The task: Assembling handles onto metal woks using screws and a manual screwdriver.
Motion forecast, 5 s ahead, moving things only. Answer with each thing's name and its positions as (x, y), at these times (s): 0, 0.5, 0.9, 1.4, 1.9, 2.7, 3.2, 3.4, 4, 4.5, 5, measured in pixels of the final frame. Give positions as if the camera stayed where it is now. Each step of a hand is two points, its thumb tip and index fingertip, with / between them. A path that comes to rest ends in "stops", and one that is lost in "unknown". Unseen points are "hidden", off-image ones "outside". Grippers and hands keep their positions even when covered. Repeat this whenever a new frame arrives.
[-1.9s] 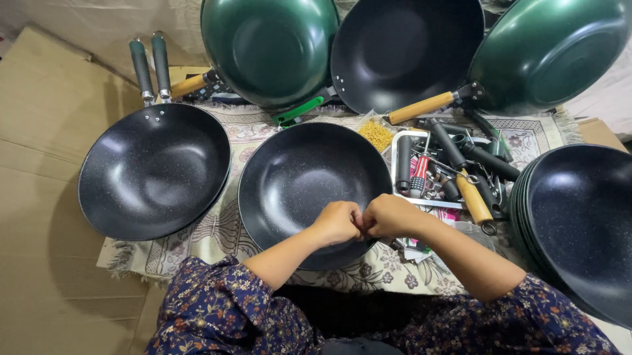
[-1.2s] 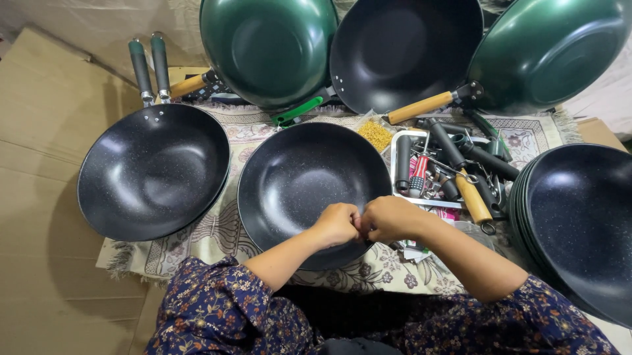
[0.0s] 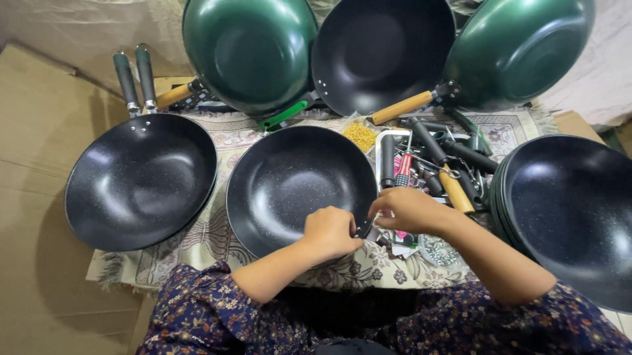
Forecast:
small silver nut: hidden hidden hidden hidden hidden hidden (363, 183) (355, 180) (353, 185) (364, 179) (379, 164)
left hand: (355, 241)/(348, 235) (433, 244)/(431, 242) (446, 234)/(441, 239) (446, 232)/(437, 240) (445, 231)/(438, 237) (431, 208)/(423, 213) (358, 188)/(358, 184) (351, 186)/(351, 182) (351, 194)/(352, 184) (356, 243)/(348, 241) (354, 220)/(350, 225)
right hand: (381, 223)/(374, 220) (440, 242)/(442, 242) (449, 237)/(453, 241) (446, 233)/(449, 238) (441, 231)/(445, 235) (429, 216)/(433, 213) (368, 189)/(368, 184) (359, 184)/(355, 174) (358, 185)/(356, 180) (368, 182)/(367, 176) (381, 165)/(382, 160)

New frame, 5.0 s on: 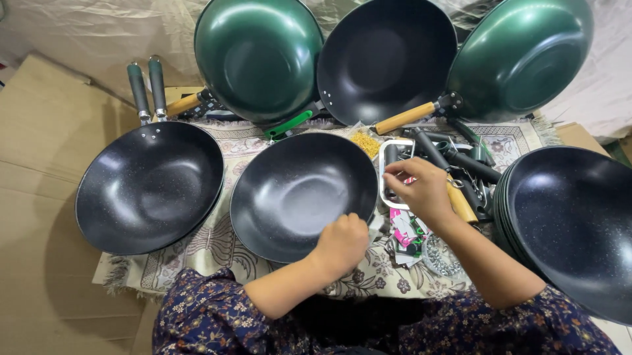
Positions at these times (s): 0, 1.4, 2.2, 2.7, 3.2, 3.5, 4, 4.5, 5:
black speckled wok with green exterior and metal handle bracket: (304, 196) (310, 175) stops
small silver nut: (384, 175) (358, 188) (359, 189) (359, 191) stops
left hand: (359, 230)/(355, 235) (358, 177)/(346, 196) (354, 178)/(346, 196) (356, 179)/(348, 196) (352, 191)/(343, 201) (352, 191)/(346, 199) (351, 193)/(348, 200) (357, 198)/(348, 201) (356, 190)/(348, 197)
right hand: (386, 175)/(387, 170) (357, 188)/(358, 184) (353, 193)/(357, 183) (356, 193)/(361, 185) (357, 196)/(358, 192) (357, 199)/(360, 191) (354, 198)/(360, 189) (360, 197)/(361, 195) (359, 196)/(361, 192)

